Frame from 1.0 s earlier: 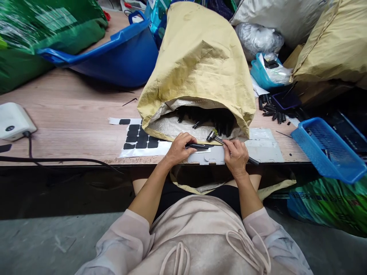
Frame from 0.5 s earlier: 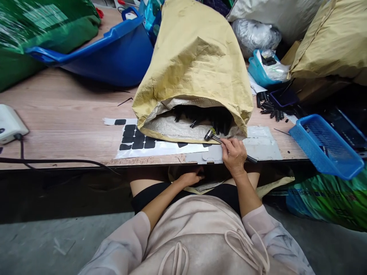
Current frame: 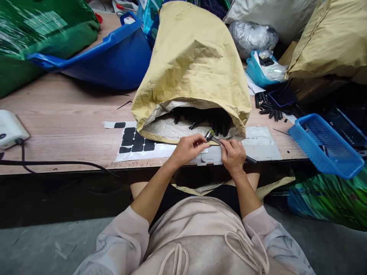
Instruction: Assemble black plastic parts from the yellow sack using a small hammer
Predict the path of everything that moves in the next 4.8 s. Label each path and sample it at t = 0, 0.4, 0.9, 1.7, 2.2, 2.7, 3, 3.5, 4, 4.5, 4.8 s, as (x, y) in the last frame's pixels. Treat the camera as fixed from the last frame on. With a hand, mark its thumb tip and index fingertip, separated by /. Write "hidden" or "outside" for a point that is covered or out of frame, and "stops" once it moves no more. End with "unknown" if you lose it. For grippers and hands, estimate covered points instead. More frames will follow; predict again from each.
small hammer: (220, 142) (220, 142) (220, 141) (217, 153) (223, 144) stops
black plastic part: (194, 125) (193, 125) (195, 148) (196, 147) (196, 148) (194, 149) (207, 180) (202, 175) hidden hidden hidden
black plastic part: hidden hidden hidden hidden hidden hidden hidden hidden hidden (189, 138) (197, 147)
left hand: (209, 145)/(207, 146) (196, 127)/(192, 123) (197, 152)/(196, 148) (198, 150)/(198, 146) (197, 152)/(196, 148) (194, 152)/(194, 147) (209, 182)/(210, 178) (205, 180)/(206, 174) (180, 116)/(177, 116) (191, 141)/(189, 137) (199, 151)/(197, 147)
right hand: (222, 144)/(220, 140) (222, 145)/(220, 140) (224, 144)/(221, 139) (219, 154)/(212, 148) (224, 145)/(221, 140) stops

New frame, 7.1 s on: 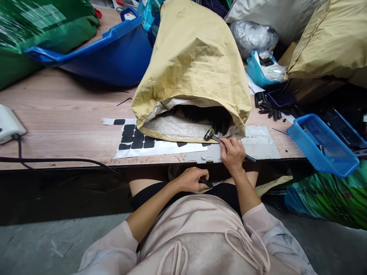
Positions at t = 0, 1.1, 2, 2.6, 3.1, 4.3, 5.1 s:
small hammer: (220, 141) (220, 140) (220, 140) (214, 148) (214, 148) (219, 140) (219, 140)
black plastic part: hidden hidden (195, 142) (195, 143) (194, 143) (194, 144) (206, 183)
left hand: (203, 187)/(205, 183) (186, 114)/(181, 115) (197, 145)/(194, 141) (197, 147)/(197, 142) (195, 147)/(196, 142) (193, 148)/(194, 143) (204, 188)/(205, 185)
right hand: (221, 143)/(219, 138) (221, 143)/(219, 138) (221, 142)/(220, 138) (215, 149)/(210, 143) (215, 149)/(208, 143) (221, 141)/(218, 139) (220, 142)/(218, 138)

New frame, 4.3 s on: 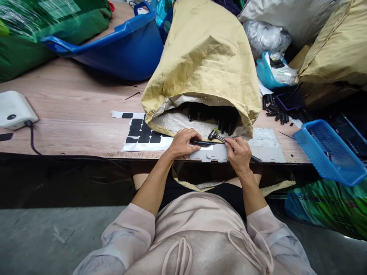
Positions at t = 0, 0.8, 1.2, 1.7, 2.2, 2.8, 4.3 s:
small hammer: (225, 141) (225, 141) (224, 141) (224, 141) (225, 141) (220, 147) (222, 140)
black plastic part: (200, 143) (209, 182) hidden hidden hidden hidden hidden
black plastic part: hidden hidden hidden hidden (195, 129) (200, 144) (198, 144)
left hand: (199, 147)/(200, 142) (206, 187)/(208, 184) (204, 176)/(206, 171) (193, 115)/(191, 117) (196, 133)/(193, 130) (200, 146)/(200, 143) (197, 147)/(196, 143)
right hand: (227, 142)/(224, 139) (226, 143)/(223, 139) (226, 142)/(224, 139) (225, 143)/(223, 139) (225, 143)/(223, 137) (221, 148)/(216, 140) (223, 141)/(221, 138)

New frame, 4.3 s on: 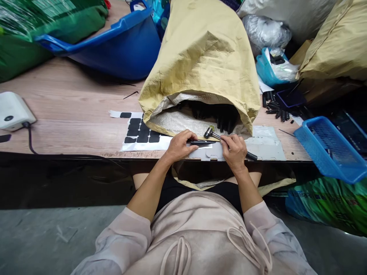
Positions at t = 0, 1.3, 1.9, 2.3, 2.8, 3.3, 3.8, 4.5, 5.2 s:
small hammer: (221, 138) (222, 139) (222, 139) (222, 139) (227, 140) (215, 143) (216, 146) (222, 138) (221, 138)
black plastic part: (198, 143) (206, 171) hidden hidden hidden hidden hidden hidden hidden
black plastic part: hidden hidden hidden (191, 122) (197, 137) (195, 137) (195, 138) (196, 138) hidden
left hand: (197, 146)/(196, 142) (209, 177)/(211, 172) (197, 114)/(190, 116) (190, 127)/(188, 122) (194, 140)/(194, 136) (195, 141)/(196, 136) (195, 141)/(196, 136) (193, 141)/(194, 137) (205, 176)/(206, 174)
right hand: (222, 139)/(220, 137) (222, 140)/(220, 136) (222, 140)/(220, 136) (220, 140)/(220, 135) (226, 139)/(223, 133) (214, 143)/(209, 137) (217, 144)/(212, 139) (223, 138)/(221, 136) (222, 139)/(220, 135)

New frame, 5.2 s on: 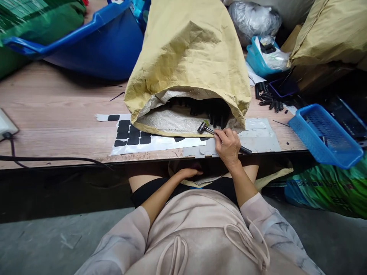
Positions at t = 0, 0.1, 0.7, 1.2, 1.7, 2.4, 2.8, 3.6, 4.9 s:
small hammer: (216, 134) (216, 134) (216, 134) (216, 135) (217, 134) (213, 144) (212, 146) (218, 136) (219, 136)
left hand: (203, 173)/(204, 171) (202, 169)/(204, 168) (207, 189)/(207, 187) (199, 108)/(193, 109) (194, 142)/(191, 138) (194, 142)/(196, 138) (194, 141)/(197, 138) (189, 143)/(190, 139) (206, 166)/(205, 169)
right hand: (216, 134)/(214, 131) (217, 135)/(214, 131) (216, 135)/(214, 131) (216, 135)/(214, 131) (216, 135)/(214, 131) (214, 144)/(209, 139) (213, 146)/(206, 141) (220, 136)/(217, 134) (218, 138)/(217, 134)

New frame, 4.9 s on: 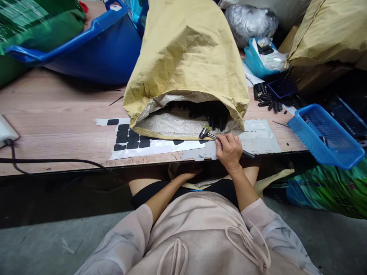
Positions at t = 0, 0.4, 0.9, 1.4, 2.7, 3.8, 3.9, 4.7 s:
left hand: (206, 168)/(205, 171) (206, 184)/(206, 184) (186, 106)/(180, 109) (182, 140)/(181, 139) (192, 143)/(195, 138) (189, 143)/(189, 139) (189, 142)/(188, 139) (202, 165)/(195, 174)
right hand: (217, 140)/(215, 136) (217, 140)/(215, 136) (216, 139)/(215, 136) (217, 139)/(216, 136) (210, 143)/(207, 139) (216, 137)/(215, 134) stops

